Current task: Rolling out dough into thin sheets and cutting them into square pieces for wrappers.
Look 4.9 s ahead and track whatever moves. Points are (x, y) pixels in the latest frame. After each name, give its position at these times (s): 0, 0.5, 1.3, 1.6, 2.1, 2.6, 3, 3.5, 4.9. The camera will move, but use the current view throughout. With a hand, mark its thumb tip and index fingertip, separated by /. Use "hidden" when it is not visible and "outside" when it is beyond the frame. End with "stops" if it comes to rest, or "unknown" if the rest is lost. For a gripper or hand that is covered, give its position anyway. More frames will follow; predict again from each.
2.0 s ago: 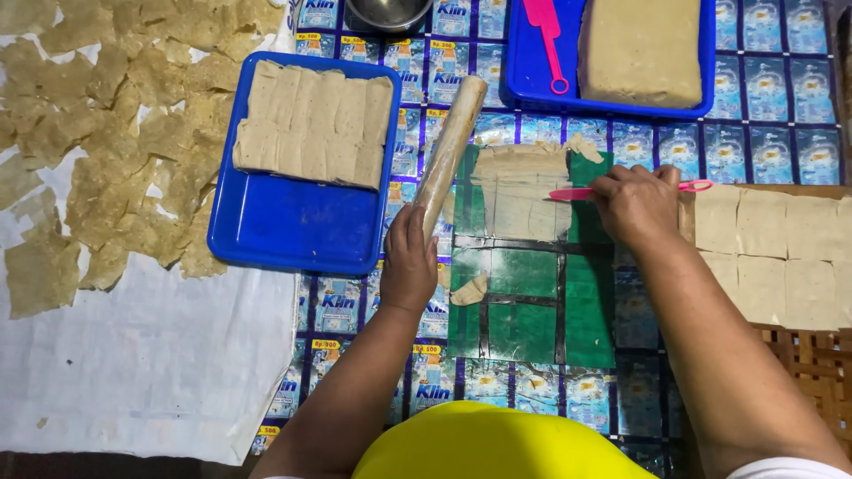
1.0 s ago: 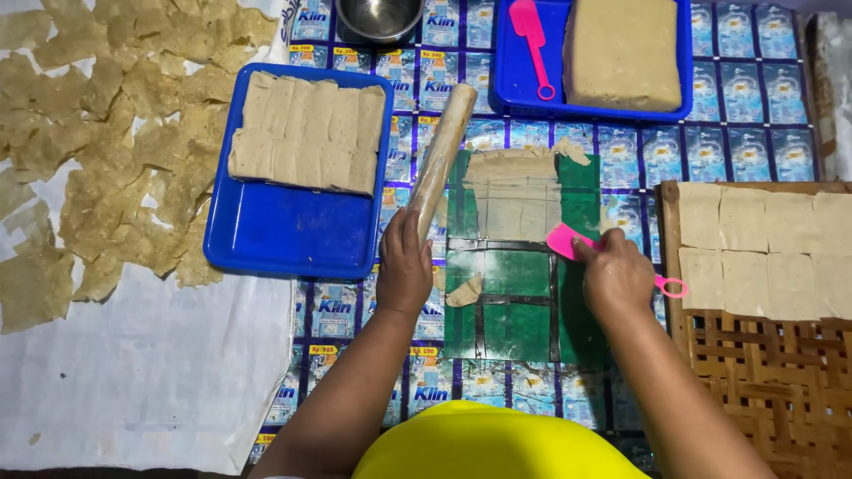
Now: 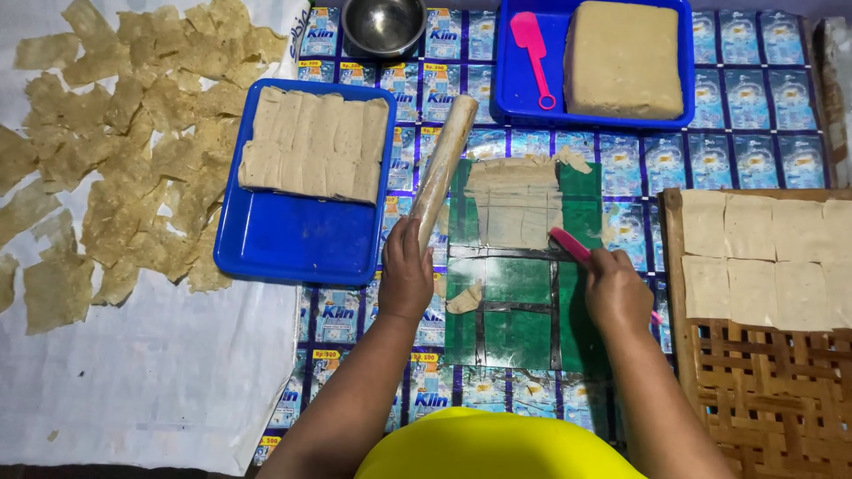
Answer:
pink plastic spatula: (599, 271) (601, 228) (565, 266) (559, 261) (491, 256) (541, 267) (548, 277) stops
thin dough square: (516, 228) (516, 228) (516, 228) (516, 228) (492, 221) (495, 226) (596, 299) (837, 378) outside
left hand: (429, 248)/(418, 218) (432, 250)/(421, 220) (435, 248)/(438, 223) (449, 251)/(448, 229) (439, 192)/(458, 201) (437, 163)/(498, 203) (559, 223)/(593, 272) (660, 319)/(665, 328) (681, 371)/(685, 367)
right hand: (592, 273)/(593, 266) (594, 222)/(602, 232) (557, 257)/(561, 270) (556, 250)/(549, 264) (496, 274)/(496, 259) (553, 260)/(538, 255) (638, 308)/(641, 308) outside outside

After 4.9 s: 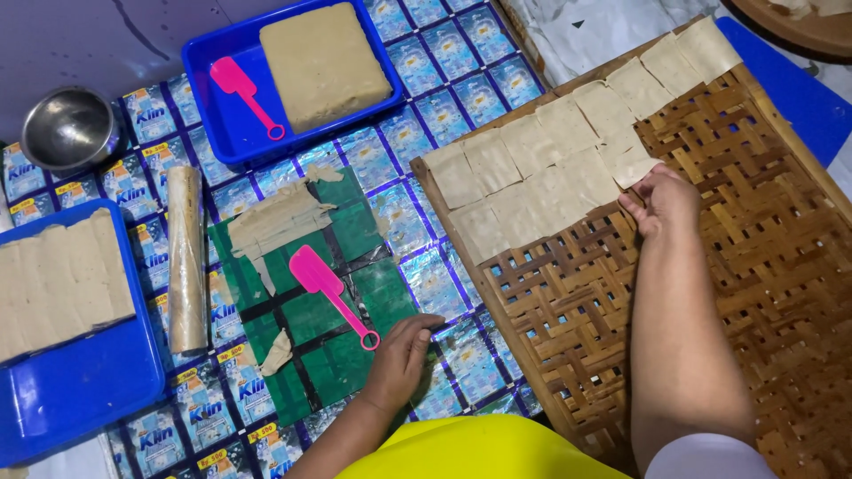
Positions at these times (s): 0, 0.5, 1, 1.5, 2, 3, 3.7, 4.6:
wooden rolling pin: (186, 259) (186, 259) (186, 259) (186, 259) (186, 259) (179, 230) (241, 268) (285, 217)
pink plastic spatula: (334, 295) (334, 295) (317, 295) (391, 200) (337, 171) (340, 270) (306, 315) (306, 315)
thin dough square: (628, 158) (608, 165) (608, 165) (608, 165) hidden hidden hidden hidden
ragged dough sheet: (278, 221) (278, 221) (278, 221) (278, 221) (263, 203) (197, 220) stops
small dough scrap: (277, 354) (277, 354) (266, 345) (273, 280) (285, 233) hidden hidden hidden
left hand: (427, 332)/(440, 323) (379, 344)/(385, 328) (269, 362)/(230, 344) (238, 297)/(232, 283) (243, 240)/(245, 206) (191, 278)/(170, 252) (201, 316)/(182, 280) (197, 209)/(192, 207)
right hand: (650, 180)/(654, 164) (621, 205)/(638, 182) (331, 312)/(340, 300) (391, 211)/(393, 204) (343, 179)/(340, 179) (350, 273)/(345, 268) (235, 222)/(246, 189) (291, 161)/(303, 157)

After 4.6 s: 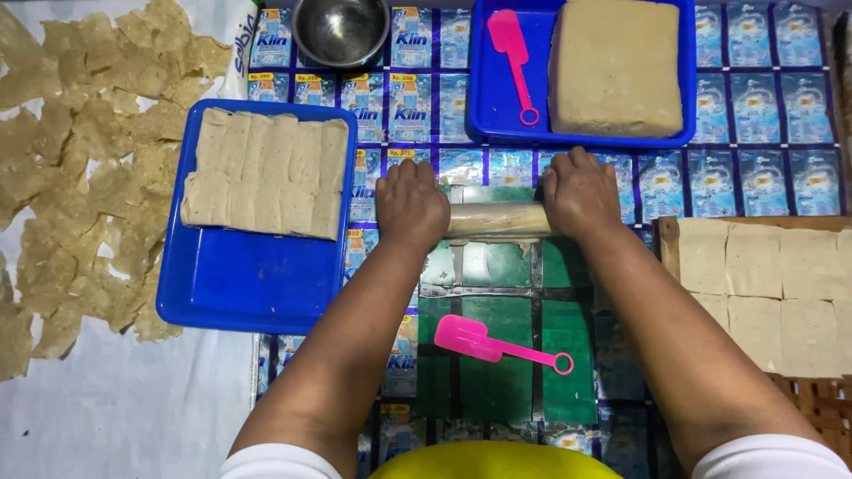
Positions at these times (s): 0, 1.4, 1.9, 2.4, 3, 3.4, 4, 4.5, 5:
wooden rolling pin: (495, 220) (486, 272) (490, 236) (487, 224) (485, 262) (484, 283) (485, 354) (482, 284) (479, 239)
left hand: (436, 188)/(429, 181) (442, 281)/(429, 247) (440, 193)/(428, 161) (437, 181)/(435, 158) (429, 199)/(421, 161) (428, 238)/(421, 204) (446, 375)/(439, 336) (452, 278)/(434, 263) (432, 218)/(428, 213)
right hand: (549, 175)/(557, 173) (531, 271)/(559, 230) (537, 189)/(544, 145) (523, 185)/(532, 149) (527, 199)/(542, 172) (522, 236)/(535, 205) (526, 374)/(533, 330) (512, 283)/(537, 266) (521, 211)/(530, 175)

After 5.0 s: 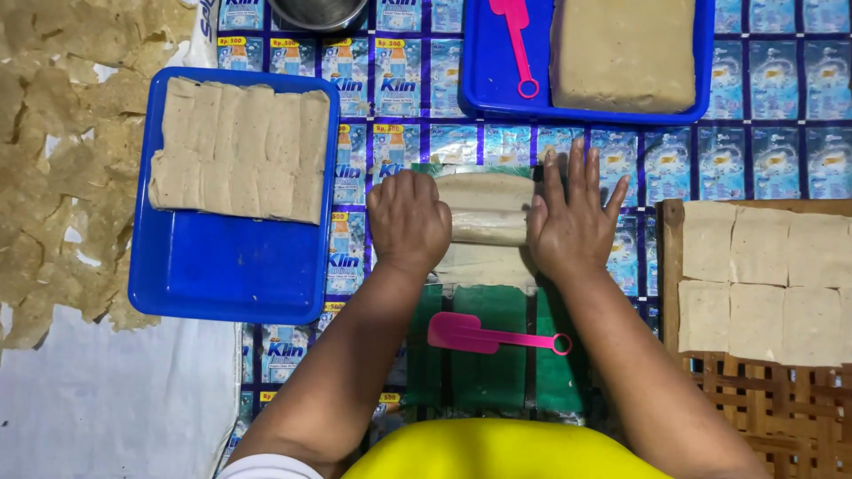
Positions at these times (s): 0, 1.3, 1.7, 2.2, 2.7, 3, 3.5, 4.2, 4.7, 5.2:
wooden rolling pin: (487, 226) (509, 264) (500, 294) (500, 340) (423, 295) (378, 275) (376, 276) (376, 268) (381, 259) (382, 253)
pink plastic spatula: (498, 337) (498, 337) (498, 337) (498, 337) (497, 342) (470, 338) (540, 346) (548, 339) (553, 307) (555, 261)
left hand: (435, 202)/(430, 196) (445, 223)/(435, 187) (440, 251)/(437, 205) (456, 339)/(445, 293) (398, 360)/(358, 333) (387, 343)/(360, 322) (380, 344)/(354, 323) (379, 338)/(355, 316) (383, 333)/(359, 309) (384, 329)/(360, 305)
right hand: (538, 197)/(550, 153) (570, 228)/(592, 197) (550, 251)/(569, 209) (551, 343)/(581, 295) (499, 417)/(511, 380) (480, 405)/(480, 394) (532, 427)/(543, 408) (536, 397)/(551, 387) (543, 350)/(558, 343) (542, 287)/(559, 281)

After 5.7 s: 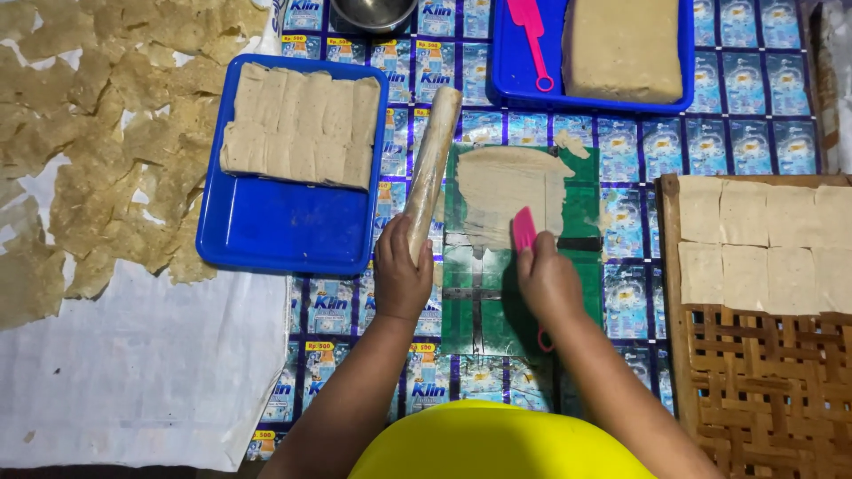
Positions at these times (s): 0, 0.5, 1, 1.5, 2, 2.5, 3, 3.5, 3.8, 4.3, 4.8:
pink plastic spatula: (532, 270) (495, 286) (494, 249) (505, 204) (645, 234) (607, 230) (534, 230) (656, 198) (640, 190) (604, 184) (547, 177)
right hand: (524, 253)/(535, 254) (487, 277)/(499, 270) (487, 233)/(500, 232) (501, 189)/(510, 191) (615, 232)/(612, 222) (571, 234)/(582, 236) (502, 239)/(509, 234) (621, 196)/(625, 199) (606, 189)/(611, 193) (567, 191)/(574, 190) (513, 180)/(520, 183)

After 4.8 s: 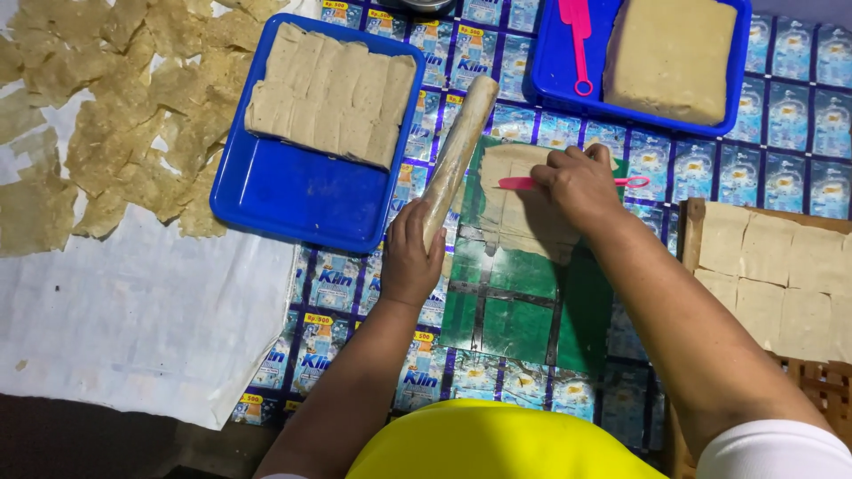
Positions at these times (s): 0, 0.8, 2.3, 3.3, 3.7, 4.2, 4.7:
pink plastic spatula: (572, 182) (630, 253) (493, 267) (589, 248) (576, 250) (516, 231) (579, 246)
left hand: (442, 229)/(429, 204) (441, 229)/(428, 203) (440, 227)/(426, 200) (462, 253)/(449, 211) (507, 223)/(522, 205) (478, 170)/(527, 191) (537, 199)/(525, 192)
right hand: (537, 180)/(544, 184) (595, 235)/(593, 233) (490, 263)/(497, 262) (581, 246)/(584, 255) (570, 245)/(573, 254) (522, 256)/(523, 244) (571, 265)/(580, 261)

